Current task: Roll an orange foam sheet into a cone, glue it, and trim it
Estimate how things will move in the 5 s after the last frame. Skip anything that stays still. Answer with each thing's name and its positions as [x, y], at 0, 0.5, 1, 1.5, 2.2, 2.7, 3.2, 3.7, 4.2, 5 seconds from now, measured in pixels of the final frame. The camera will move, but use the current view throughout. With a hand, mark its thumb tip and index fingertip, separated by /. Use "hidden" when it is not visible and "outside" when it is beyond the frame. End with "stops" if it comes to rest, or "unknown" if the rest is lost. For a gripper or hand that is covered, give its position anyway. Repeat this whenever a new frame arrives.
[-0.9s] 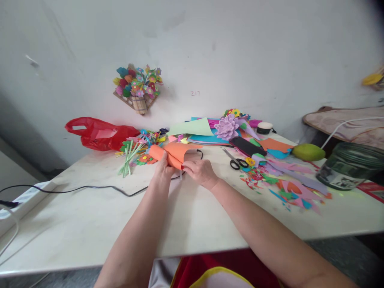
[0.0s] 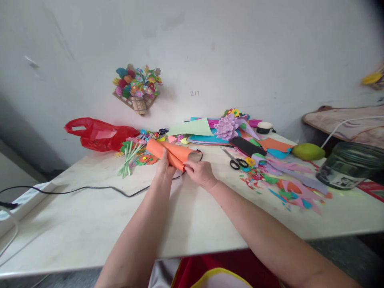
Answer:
orange foam sheet: [172, 153] [174, 147] [176, 144] [178, 141] [174, 143] [178, 146] [182, 147] [188, 145] [192, 143] [195, 147]
left hand: [166, 148]/[170, 148] [164, 145]/[168, 144] [164, 145]/[169, 144] [164, 145]/[170, 143] [168, 145]/[168, 145] [175, 146]/[173, 145] [183, 149]/[177, 146] [185, 150]/[178, 143] [189, 153]/[183, 145] [187, 153]/[182, 147]

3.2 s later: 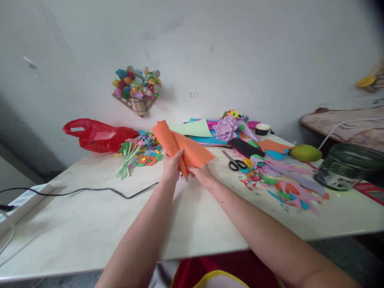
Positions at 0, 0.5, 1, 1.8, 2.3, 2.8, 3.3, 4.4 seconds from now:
orange foam sheet: [181, 148] [188, 146] [192, 144] [194, 148] [195, 146] [181, 139] [178, 140] [183, 139]
left hand: [182, 150]/[177, 147] [184, 152]/[178, 145] [188, 155]/[182, 146] [187, 154]/[181, 148] [186, 153]/[181, 148] [182, 150]/[174, 146] [183, 148]/[177, 147] [196, 152]/[190, 148]

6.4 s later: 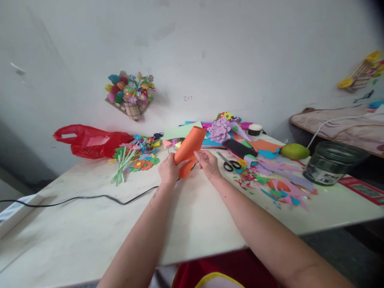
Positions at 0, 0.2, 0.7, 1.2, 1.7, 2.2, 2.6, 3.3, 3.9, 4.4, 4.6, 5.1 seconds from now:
orange foam sheet: [188, 150] [191, 153] [190, 157] [190, 159] [190, 162] [188, 154] [188, 157] [191, 153] [185, 150] [184, 152] [186, 152] [186, 159]
left hand: [185, 160]/[176, 157] [184, 160]/[176, 158] [184, 162]/[175, 159] [185, 163]/[176, 161] [186, 164]/[176, 161] [152, 150]/[165, 152] [162, 151]/[168, 154] [163, 152]/[161, 154] [159, 151]/[160, 158] [159, 151]/[160, 156] stops
right hand: [196, 153]/[196, 154] [203, 147]/[208, 142] [207, 145]/[204, 141] [208, 145]/[205, 147] [205, 146]/[208, 153] [209, 144]/[208, 148] [211, 143]/[211, 149] [211, 144]/[211, 149] [206, 149]/[206, 149] [205, 151]/[203, 149] [204, 149]/[202, 150] [199, 159]/[196, 159]

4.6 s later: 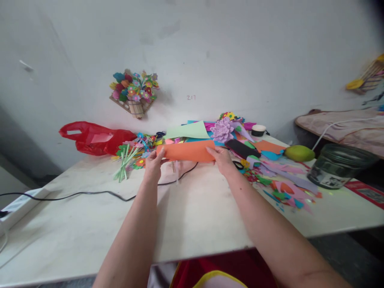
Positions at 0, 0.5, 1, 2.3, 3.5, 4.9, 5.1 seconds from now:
orange foam sheet: [188, 151] [188, 158] [191, 157] [185, 172] [187, 175] [185, 172] [186, 170]
left hand: [164, 150]/[165, 151] [162, 150]/[162, 152] [164, 154]/[163, 156] [163, 154]/[163, 155] [174, 157]/[172, 166] [178, 159]/[174, 159] [177, 156]/[174, 157]
right hand: [206, 148]/[205, 150] [202, 158]/[198, 158] [205, 153]/[201, 151] [182, 169]/[181, 165] [174, 162]/[176, 167] [182, 156]/[182, 161] [182, 154]/[181, 160]

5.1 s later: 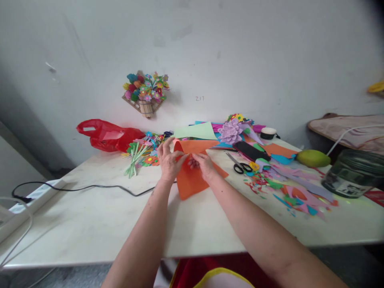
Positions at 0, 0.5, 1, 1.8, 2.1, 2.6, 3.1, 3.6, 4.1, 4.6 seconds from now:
orange foam sheet: [195, 169] [193, 170] [199, 172] [208, 181] [209, 182] [209, 183] [208, 182] [196, 166] [196, 151] [199, 157]
left hand: [187, 154]/[183, 155] [165, 148]/[166, 155] [173, 154]/[173, 155] [185, 158]/[179, 161] [186, 159]/[180, 161] [184, 161]/[181, 161] [184, 159]/[181, 160] [171, 152]/[168, 154] [171, 158]/[167, 159] [177, 157]/[175, 162]
right hand: [192, 153]/[191, 159] [189, 160]/[188, 162] [191, 162]/[189, 162] [190, 159]/[187, 154] [188, 161]/[185, 154] [189, 160]/[185, 154] [189, 158]/[189, 159] [194, 157]/[194, 157] [185, 168]/[179, 161] [178, 165]/[177, 170]

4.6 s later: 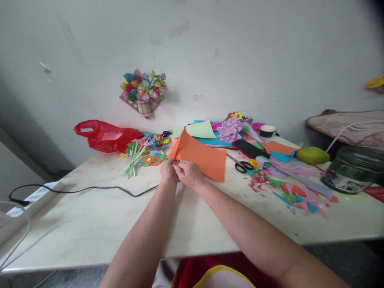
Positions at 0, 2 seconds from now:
orange foam sheet: [198, 156] [185, 151]
left hand: [176, 157]/[174, 161] [167, 151]/[172, 147]

